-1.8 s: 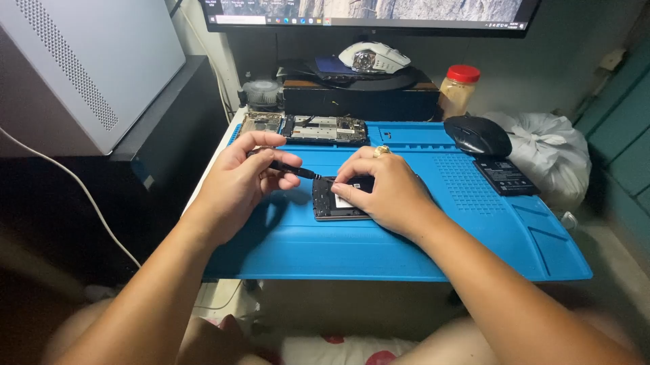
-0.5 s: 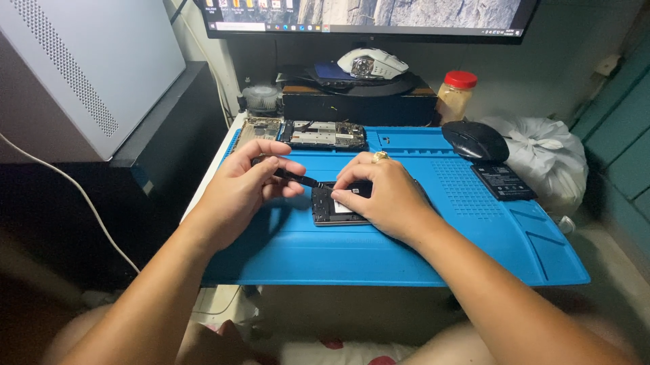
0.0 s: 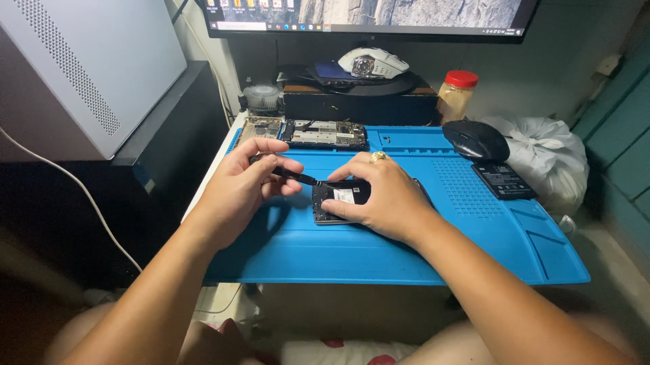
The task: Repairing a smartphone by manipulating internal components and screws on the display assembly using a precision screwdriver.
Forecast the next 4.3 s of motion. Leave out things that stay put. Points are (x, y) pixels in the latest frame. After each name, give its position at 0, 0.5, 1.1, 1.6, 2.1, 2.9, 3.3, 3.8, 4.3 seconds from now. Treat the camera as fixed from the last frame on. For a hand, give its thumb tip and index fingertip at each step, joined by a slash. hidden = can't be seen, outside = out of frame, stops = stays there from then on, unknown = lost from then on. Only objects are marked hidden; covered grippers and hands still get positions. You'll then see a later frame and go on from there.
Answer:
black precision screwdriver: (291, 174) (289, 174) (280, 167) (282, 176) (285, 177) (295, 188) (299, 193) (311, 196) (322, 188)
left hand: (274, 159)/(287, 145) (274, 157)/(284, 143) (258, 136)/(272, 129) (266, 147)/(285, 139) (272, 148)/(289, 138) (284, 149)/(302, 145) (291, 149)/(307, 148) (310, 151)/(326, 144) (328, 147)/(332, 164)
right hand: (324, 207)/(331, 181) (328, 198)/(331, 181) (356, 190)/(331, 189) (355, 191)/(333, 191) (355, 191)/(334, 196) (353, 188)/(329, 189) stops

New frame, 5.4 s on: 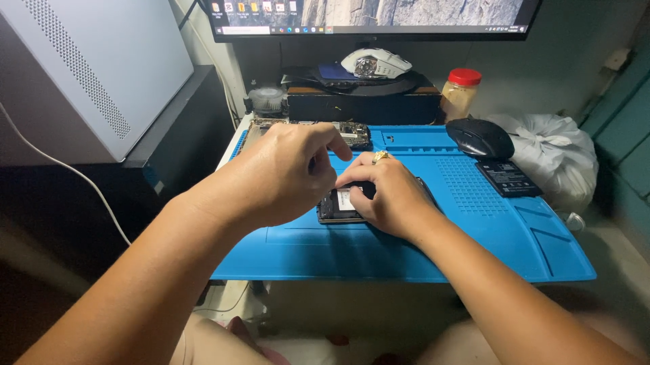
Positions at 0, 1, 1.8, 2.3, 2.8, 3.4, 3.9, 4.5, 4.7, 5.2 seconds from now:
black precision screwdriver: hidden (282, 175) (278, 195) (280, 196) (281, 196) (280, 192) (262, 165) (265, 169) (263, 167) (281, 169)
black smartphone with exposed back and white label: (368, 199) (368, 199) (365, 198) (377, 199) (392, 167) (373, 185) (363, 196) (348, 201) stops
left hand: (324, 160)/(346, 159) (259, 135)/(279, 123) (263, 157)/(280, 149) (264, 156)/(280, 149) (264, 155)/(280, 148) (261, 154)/(277, 148) (227, 148)/(239, 141) (229, 149)/(242, 144) (227, 148)/(239, 144) (250, 147)/(265, 141)
right hand: (354, 190)/(336, 191) (355, 187)/(337, 180) (344, 226)/(337, 175) (337, 211)/(340, 179) (413, 142)/(415, 101) (402, 186)/(413, 158) (404, 192)/(394, 174) (354, 179)/(347, 169) (333, 176)/(327, 170) (323, 185)/(327, 176)

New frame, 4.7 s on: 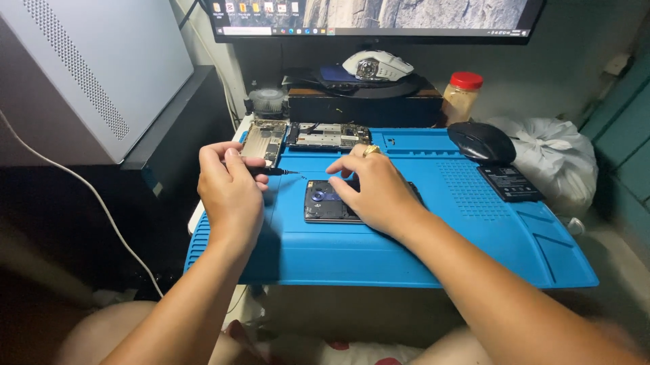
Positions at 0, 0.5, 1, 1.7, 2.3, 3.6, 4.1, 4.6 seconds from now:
black precision screwdriver: (264, 170) (283, 172) (284, 174) (285, 176) (273, 162) (296, 159) (309, 154) (312, 157)
left hand: (228, 151)/(240, 146) (252, 150)/(266, 143) (257, 150)/(271, 144) (260, 152)/(274, 146) (245, 122)/(256, 124) (290, 119)/(296, 120) (311, 112)/(320, 109) (315, 117)/(323, 114)
right hand: (335, 179)/(329, 173) (325, 189)/(329, 179) (329, 191)/(331, 188) (329, 191)/(332, 189) (317, 201)/(325, 183) (340, 182)/(333, 180) stops

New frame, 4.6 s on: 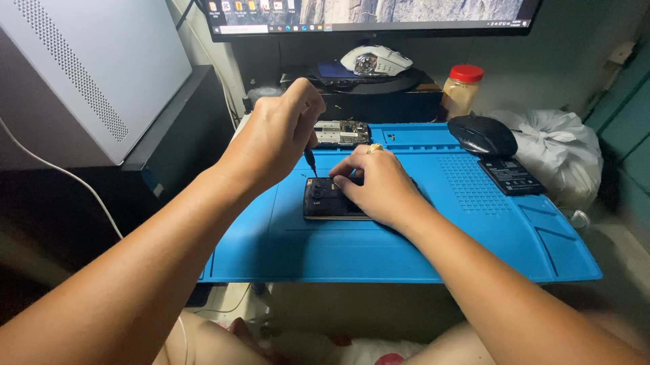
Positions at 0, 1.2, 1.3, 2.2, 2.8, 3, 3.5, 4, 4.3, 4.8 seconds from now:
black precision screwdriver: (309, 154) (316, 155) (315, 155) (314, 157) (312, 157) (313, 157) (268, 155) (272, 166) (280, 162) (287, 169)
left hand: (310, 113)/(319, 111) (329, 117)/(333, 123) (324, 115)/(329, 121) (322, 123)/(335, 121) (318, 123)/(331, 120) (316, 122)/(330, 120) (241, 139)/(260, 128) (242, 151)/(261, 138) (245, 150)/(260, 134) (259, 154)/(271, 139)

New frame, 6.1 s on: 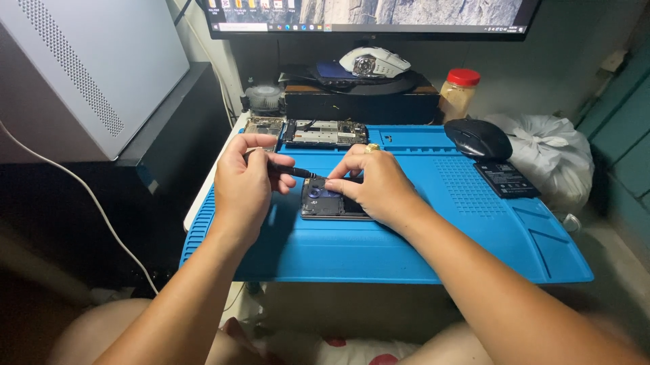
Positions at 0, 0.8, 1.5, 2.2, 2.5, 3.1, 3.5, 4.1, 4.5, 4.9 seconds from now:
right hand: (329, 185)/(331, 182) (331, 184)/(332, 180) (351, 150)/(358, 169) (345, 162)/(344, 164) (344, 165)/(344, 165) (348, 158)/(351, 163) (343, 172)/(342, 165) (344, 173)/(344, 166) (345, 172)/(344, 165) (342, 179)/(342, 172)

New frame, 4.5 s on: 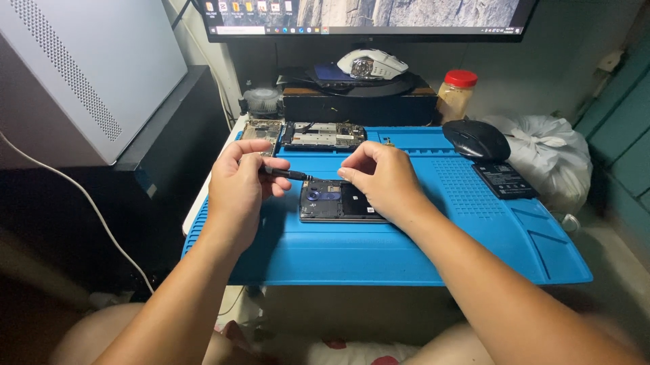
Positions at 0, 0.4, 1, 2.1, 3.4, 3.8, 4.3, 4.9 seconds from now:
black precision screwdriver: (285, 173) (285, 173) (285, 174) (291, 163) (337, 159) stops
left hand: (256, 158)/(268, 144) (260, 158)/(269, 143) (261, 157)/(270, 144) (268, 137)/(285, 130) (344, 115)/(355, 122) (350, 125)/(362, 128) (341, 116)/(352, 119) (342, 126)/(358, 124)

